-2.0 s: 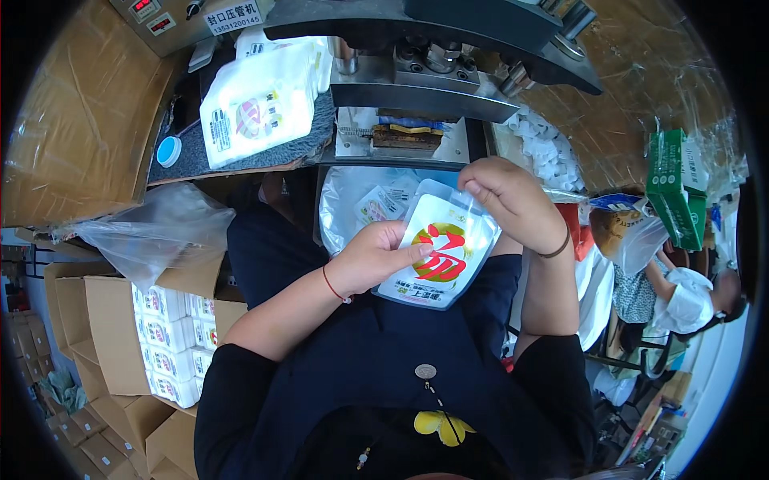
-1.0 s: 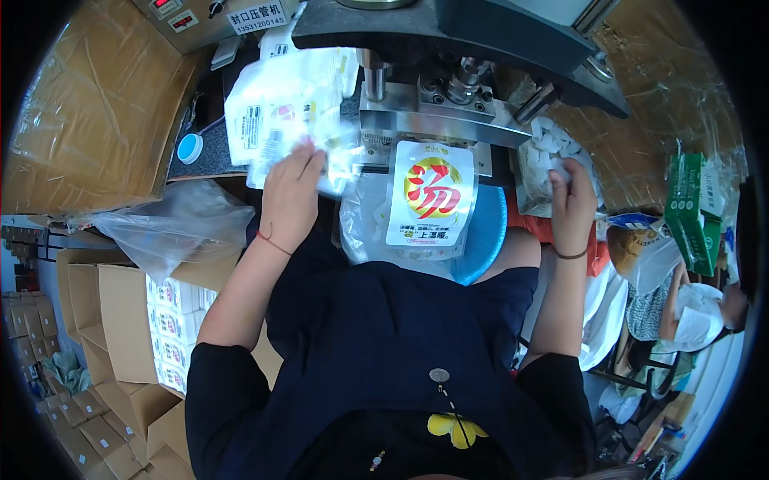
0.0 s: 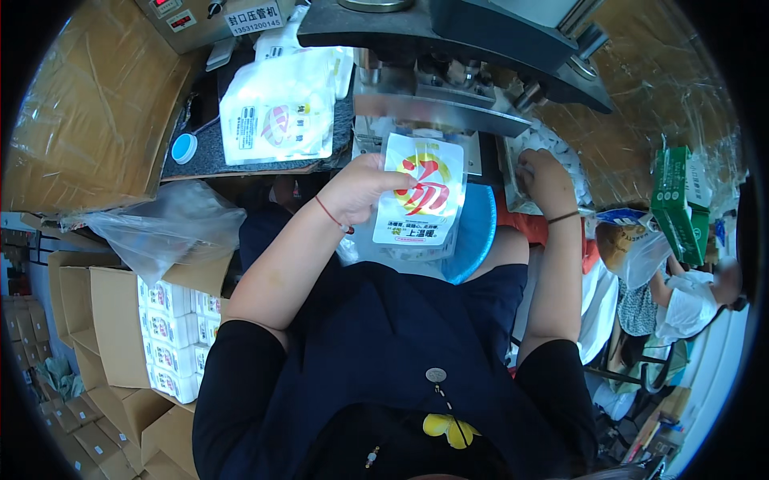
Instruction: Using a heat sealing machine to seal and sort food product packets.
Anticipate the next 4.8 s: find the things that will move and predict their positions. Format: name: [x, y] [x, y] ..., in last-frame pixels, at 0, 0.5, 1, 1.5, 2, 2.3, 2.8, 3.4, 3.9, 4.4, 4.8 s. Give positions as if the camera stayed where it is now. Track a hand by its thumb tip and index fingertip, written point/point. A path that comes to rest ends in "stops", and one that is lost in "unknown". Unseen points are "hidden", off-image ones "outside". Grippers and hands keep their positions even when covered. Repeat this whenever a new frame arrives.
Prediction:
white printed soup pouch: [278, 125] [295, 157] [419, 227] [429, 205] [423, 199] [423, 199] hidden hidden hidden hidden hidden
white printed soup pouch: hidden hidden [310, 164] [310, 164] [299, 168] [304, 163] [419, 223] [428, 203] [421, 194] hidden hidden
white printed soup pouch: hidden hidden [275, 116] [275, 116] [275, 116] [275, 116] [275, 116] [275, 116] [297, 142] [425, 224] [446, 244]
small white plastic spout: hidden [534, 166] [436, 174] [435, 140] hidden hidden hidden hidden hidden hidden hidden
small white plastic spout: hidden hidden hidden hidden [550, 167] [485, 169] [458, 175] [432, 139] hidden hidden hidden
small white plastic spout: hidden hidden hidden hidden hidden hidden hidden hidden hidden [441, 173] [464, 184]
left hand: [417, 183]/[424, 174] [305, 171]/[313, 154] [414, 223]/[412, 228] [427, 205]/[434, 194] [322, 190]/[326, 161] [318, 182]/[319, 154] [408, 225]/[401, 228] [422, 200]/[430, 190] [315, 177]/[315, 145] [417, 230]/[408, 229] [440, 250]/[449, 243]
right hand: [523, 172]/[523, 159] [532, 165]/[533, 157] [447, 174]/[446, 169] [527, 168]/[530, 155] [548, 169]/[554, 159] [489, 172]/[490, 163] [472, 179]/[468, 169] [524, 170]/[526, 156] [527, 168]/[524, 153] [469, 170]/[462, 165] [527, 170]/[534, 156]

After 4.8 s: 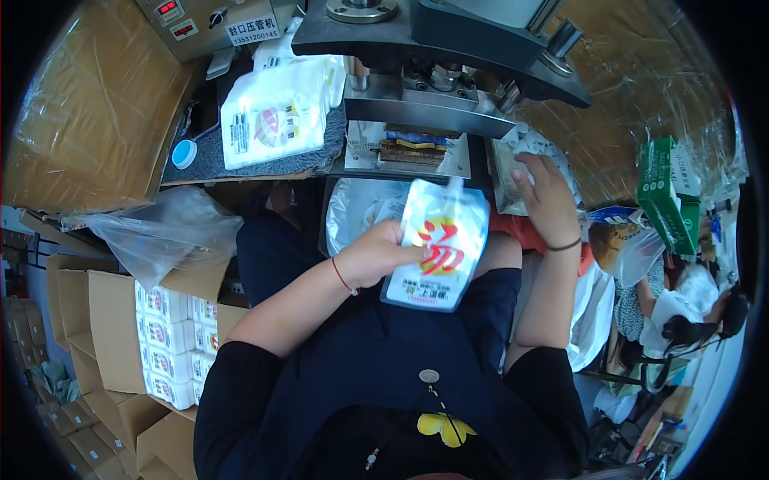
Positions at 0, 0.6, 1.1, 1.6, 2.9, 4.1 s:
white printed soup pouch: [437, 246] [415, 202] hidden hidden hidden hidden
white printed soup pouch: [273, 124] [286, 134] [418, 231] [419, 213] hidden hidden
white printed soup pouch: hidden hidden [273, 125] [273, 125] [438, 245] [412, 204]
white printed soup pouch: hidden hidden hidden hidden [273, 125] [340, 181]
small white plastic spout: hidden [542, 166] [426, 183] [424, 146] hidden hidden
left hand: [431, 252]/[441, 245] [307, 175]/[305, 143] [410, 231]/[407, 235] [417, 208]/[423, 197] [430, 244]/[431, 247] [327, 192]/[329, 184]
right hand: [516, 173]/[523, 159] [537, 167]/[542, 164] [442, 185]/[441, 175] [519, 174]/[520, 159] [473, 178]/[472, 181] [477, 181]/[474, 171]

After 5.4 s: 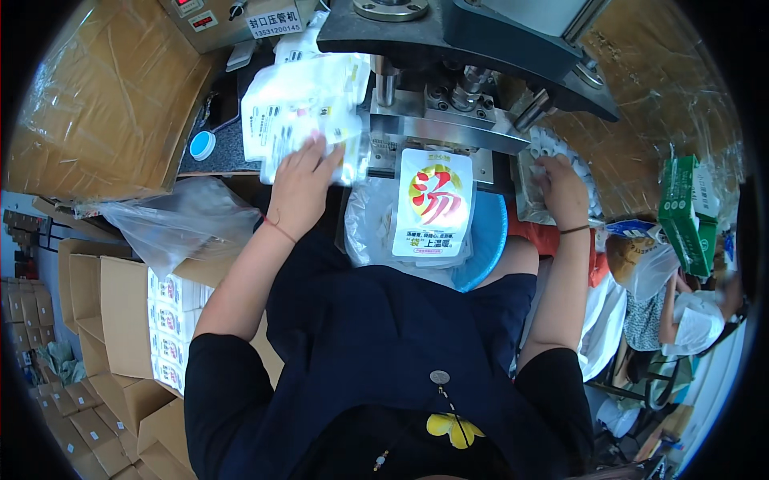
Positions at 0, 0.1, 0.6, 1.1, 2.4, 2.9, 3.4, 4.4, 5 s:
white printed soup pouch: [315, 149] [326, 155] [447, 239] [438, 209] hidden hidden hidden hidden hidden
white printed soup pouch: hidden [298, 124] [298, 124] [298, 124] [453, 245] [439, 204] [439, 204] hidden hidden
white printed soup pouch: hidden hidden hidden hidden [291, 123] [291, 116] [410, 207] [423, 201] hidden
white printed soup pouch: hidden hidden hidden hidden hidden hidden [295, 118] [305, 112] [413, 217]
small white plastic spout: hidden [544, 160] [461, 183] [443, 145] hidden hidden hidden hidden hidden
small white plastic spout: hidden hidden hidden hidden hidden [545, 204] [470, 165] hidden hidden
left hand: [332, 172]/[333, 142] [324, 169]/[329, 155] [438, 229]/[438, 231] [434, 206]/[440, 196] [448, 249]/[456, 244] [320, 132]/[290, 102] [405, 212]/[401, 208] [321, 135]/[309, 110] [402, 222]/[395, 223]
right hand: [541, 179]/[541, 163] [544, 172]/[546, 159] [475, 186]/[475, 182] [536, 185]/[539, 178] [524, 170]/[526, 159] [541, 208]/[537, 197] [476, 176]/[472, 165] [544, 179]/[549, 161] [493, 191]/[489, 186]

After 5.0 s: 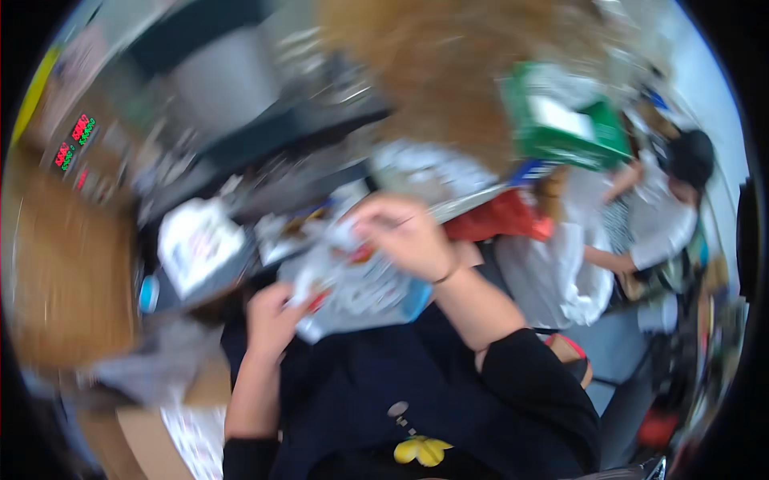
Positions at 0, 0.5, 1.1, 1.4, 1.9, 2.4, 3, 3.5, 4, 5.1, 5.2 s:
white printed soup pouch: [315, 286] [359, 297] [331, 265] [331, 265] hidden hidden hidden hidden hidden hidden hidden
white printed soup pouch: [199, 247] [199, 247] [200, 247] [272, 269] [384, 299] [391, 296] [320, 268] [367, 292] stops
white printed soup pouch: hidden hidden hidden [196, 247] [196, 247] [196, 247] [196, 247] [214, 255] [226, 256] [214, 253] [209, 252]
small white plastic spout: hidden hidden [433, 186] [359, 241] [369, 265] [371, 244] hidden hidden hidden hidden hidden
left hand: [313, 293]/[311, 295] [360, 305]/[369, 290] [236, 260]/[210, 242] [256, 283]/[260, 279] [360, 298]/[368, 301] [365, 303]/[375, 296] [301, 267]/[303, 251] [250, 281]/[235, 255] [246, 276]/[236, 257] [238, 276]/[235, 271] [237, 273]/[234, 268]
right hand: [356, 233]/[353, 231] [397, 193]/[394, 184] [432, 185]/[428, 174] [366, 232]/[365, 224] [367, 247]/[365, 245] [374, 230]/[367, 226] [409, 191]/[405, 177] [395, 188]/[395, 173] [401, 182]/[402, 173] [409, 182]/[407, 175] [411, 178]/[409, 170]

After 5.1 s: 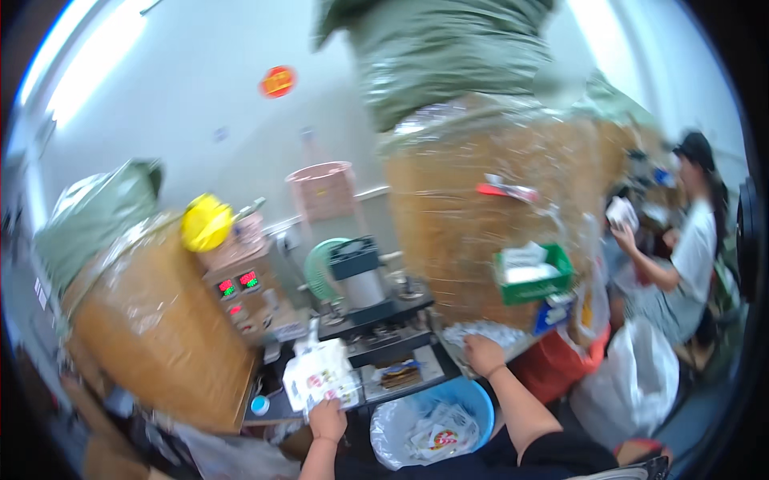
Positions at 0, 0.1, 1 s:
white printed soup pouch: [327, 388] [323, 387] [457, 458]
left hand: [340, 410]/[339, 406] [340, 408]/[338, 405] [451, 463]/[449, 466]
right hand: [469, 349]/[468, 344] [470, 346]/[470, 341] [482, 339]/[482, 332]

